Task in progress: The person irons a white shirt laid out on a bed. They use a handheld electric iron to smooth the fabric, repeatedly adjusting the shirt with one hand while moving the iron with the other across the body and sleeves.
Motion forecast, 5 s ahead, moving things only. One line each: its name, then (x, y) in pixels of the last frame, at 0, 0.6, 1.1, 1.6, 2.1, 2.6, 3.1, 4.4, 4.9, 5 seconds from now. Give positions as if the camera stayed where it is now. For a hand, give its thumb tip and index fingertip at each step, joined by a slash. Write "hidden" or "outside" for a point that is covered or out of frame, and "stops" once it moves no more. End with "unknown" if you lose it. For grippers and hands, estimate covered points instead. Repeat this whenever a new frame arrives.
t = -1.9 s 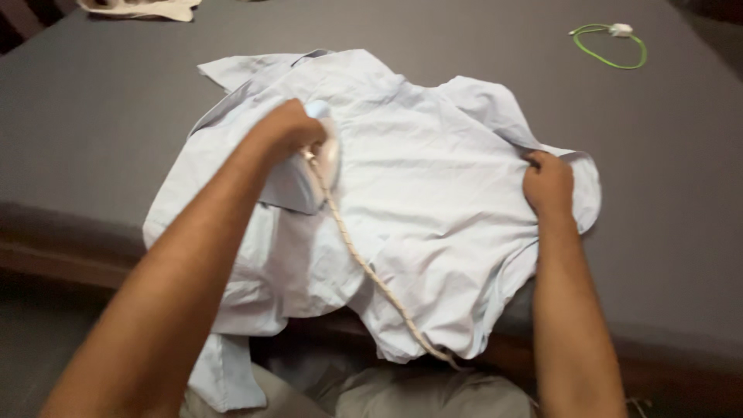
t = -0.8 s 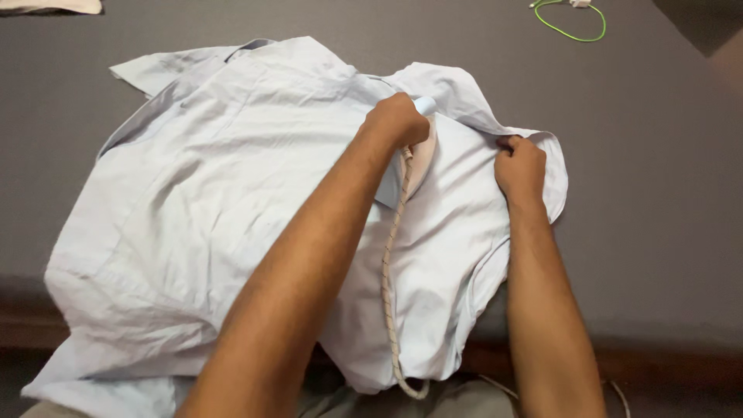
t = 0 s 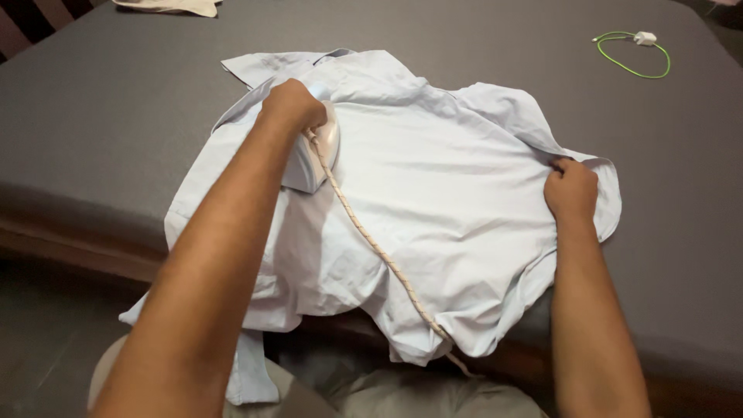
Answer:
blue and white electric iron: (311, 142) (321, 130) (329, 150) (340, 163) (379, 145) (390, 140) (371, 180) (409, 138) (390, 171) (388, 177)
white shirt: (389, 203) (375, 208) (383, 204) (390, 203) (368, 211) (357, 208) (377, 215) (358, 208) (363, 214) (362, 216)
left hand: (311, 123)/(304, 120) (320, 112)/(316, 111) (325, 137)/(322, 136) (347, 143)/(343, 145) (382, 125)/(377, 123) (391, 116)/(381, 106) (373, 159)/(367, 153) (411, 119)/(406, 114) (390, 158)/(389, 150) (386, 164)/(386, 154)
right hand: (559, 173)/(552, 161) (558, 174)/(549, 162) (550, 170)/(545, 159) (552, 173)/(546, 160) (555, 174)/(546, 160) (552, 169)/(546, 157) (552, 159)/(549, 146) (559, 173)/(553, 161) (553, 167)/(549, 158) (551, 166)/(547, 156)

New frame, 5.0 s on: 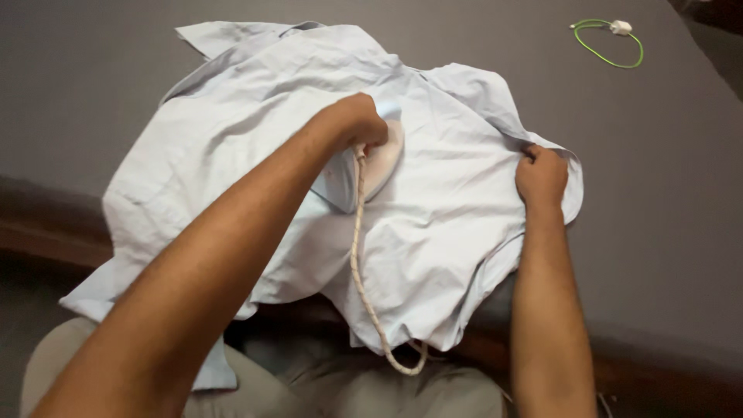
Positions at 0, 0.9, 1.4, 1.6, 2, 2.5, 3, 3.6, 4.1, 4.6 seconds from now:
blue and white electric iron: (369, 158) (432, 147) (448, 143) (442, 149) (424, 191) (460, 189) (514, 169) (519, 190) (475, 208) (271, 112)
white shirt: (342, 197) (337, 189) (331, 182) (329, 178) (351, 189) (357, 188) (347, 182) (335, 184) (357, 190) (362, 182)
left hand: (368, 144)/(368, 134) (429, 132)/(433, 127) (447, 124)/(447, 122) (441, 133)/(439, 133) (425, 173)/(425, 172) (466, 172)/(462, 165) (533, 142)/(523, 137) (534, 161)/(525, 150) (487, 167)/(482, 160) (275, 80)/(261, 70)
right hand: (529, 157)/(526, 147) (529, 161)/(532, 153) (532, 165)/(530, 155) (532, 161)/(530, 153) (540, 170)/(537, 159) (559, 160)/(550, 158) (633, 156)/(573, 149) (559, 162)/(554, 154) (554, 168)/(544, 159) (548, 175)/(539, 165)

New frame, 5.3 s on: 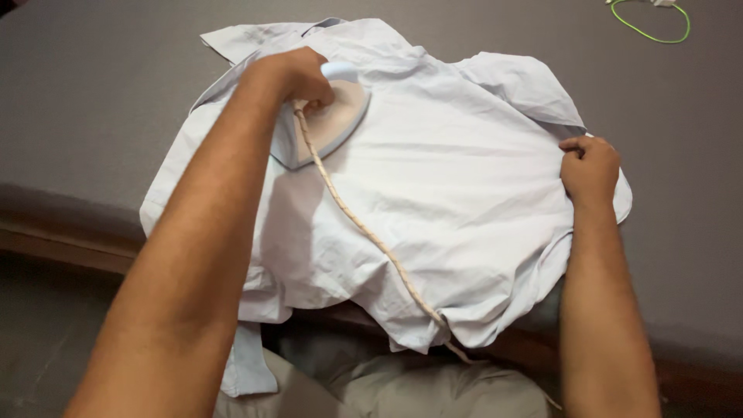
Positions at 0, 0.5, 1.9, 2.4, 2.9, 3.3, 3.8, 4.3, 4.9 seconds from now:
blue and white electric iron: (322, 116) (421, 149) (330, 123) (303, 114) (312, 106) (320, 100) (319, 125) (315, 131) (326, 115)
white shirt: (383, 180) (375, 184) (373, 174) (378, 177) (363, 192) (355, 200) (376, 180) (378, 175) (368, 181)
left hand: (315, 106)/(318, 94) (420, 142)/(426, 134) (333, 98)/(324, 90) (301, 94)/(295, 92) (309, 89)/(305, 88) (313, 84)/(309, 83) (315, 108)/(311, 106) (315, 114)/(312, 110) (324, 95)/(325, 93)
right hand: (575, 153)/(565, 143) (577, 148)/(568, 140) (589, 146)/(577, 140) (585, 152)/(572, 144) (552, 153)/(559, 144) (550, 159)/(564, 151) (546, 143)/(552, 128) (518, 163)/(559, 133) (518, 168)/(550, 139)

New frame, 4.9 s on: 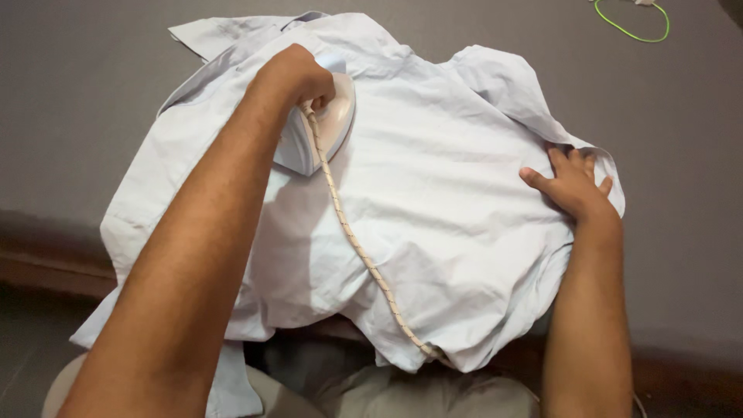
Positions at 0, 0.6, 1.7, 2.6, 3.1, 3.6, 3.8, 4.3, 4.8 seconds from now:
blue and white electric iron: (319, 121) (329, 108) (348, 136) (380, 121) (364, 167) (372, 167) (396, 157) (434, 132) (420, 151)
white shirt: (362, 188) (358, 192) (360, 196) (340, 197) (369, 197) (361, 201) (360, 196) (336, 202) (339, 199)
left hand: (318, 99)/(318, 97) (322, 94)/(320, 84) (347, 117)/(345, 108) (378, 105)/(373, 95) (363, 147)/(361, 144) (372, 151)/(371, 146) (398, 132)/(396, 128) (438, 99)/(433, 92) (422, 127)/(418, 119)
right hand: (519, 177)/(549, 147) (536, 158)/(556, 150) (519, 159)/(531, 148) (515, 170)/(546, 149) (530, 159)/(554, 137) (461, 178)/(460, 150) (463, 181)/(472, 144) (477, 179)/(482, 151) (515, 151)/(523, 136)

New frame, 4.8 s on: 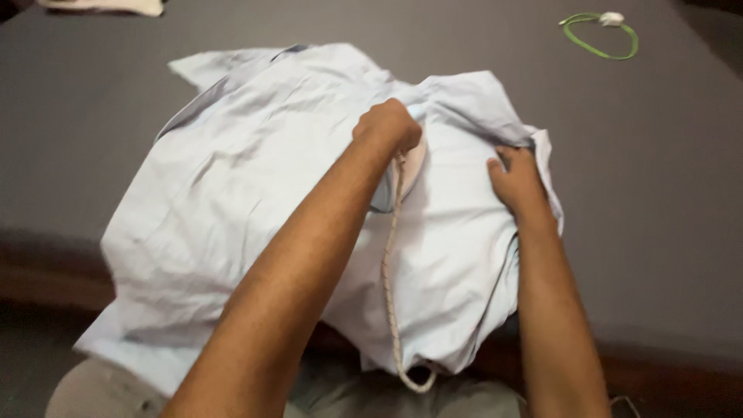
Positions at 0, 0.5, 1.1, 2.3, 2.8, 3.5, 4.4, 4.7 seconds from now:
blue and white electric iron: (402, 161) (386, 193) (430, 179) (468, 204) (465, 214) (536, 179) (523, 204) (503, 211)
white shirt: (329, 209) (346, 198) (340, 196) (343, 199) (338, 202) (355, 191) (338, 200) (325, 193)
left hand: (402, 140)/(399, 132) (388, 168)/(383, 160) (429, 167)/(430, 159) (490, 167)/(473, 159) (484, 187)/(475, 180) (570, 143)/(549, 148) (246, 134)/(243, 135) (208, 122)/(207, 119)
right hand: (490, 159)/(497, 146) (485, 161)/(493, 144) (515, 160)/(514, 148) (531, 158)/(524, 152) (547, 164)/(538, 150) (580, 137)/(566, 131) (522, 163)/(525, 139) (499, 189)/(482, 154)

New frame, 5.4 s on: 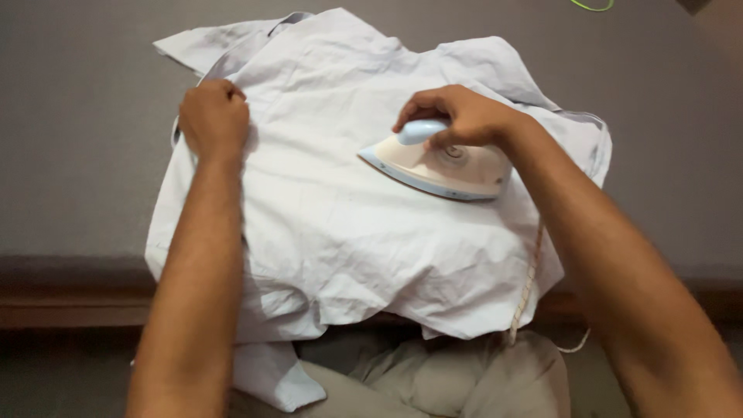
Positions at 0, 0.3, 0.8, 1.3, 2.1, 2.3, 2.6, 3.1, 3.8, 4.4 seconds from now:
blue and white electric iron: (441, 163) (368, 161) (310, 135) (290, 115) (323, 147) (316, 139) (304, 129) (298, 114) (428, 155) (553, 161)
white shirt: (371, 180) (379, 187) (378, 178) (376, 175) (387, 178) (388, 176) (390, 176) (385, 170) (371, 174) (366, 171)
left hand: (232, 98)/(239, 96) (206, 86)/(222, 80) (190, 92)/(207, 84) (190, 88)/(206, 83) (172, 98)/(178, 85) (174, 98)/(180, 85) (178, 100)/(183, 89) (180, 96)/(186, 84) (259, 104)/(260, 101) (249, 104)/(247, 97)
right hand: (433, 152)/(400, 127) (357, 149)/(324, 128) (294, 98)/(278, 73) (273, 71)/(260, 49) (301, 130)/(279, 112) (292, 118)/(274, 97) (283, 90)/(270, 74) (283, 65)/(272, 51) (444, 94)/(443, 92) (555, 117)/(570, 112)

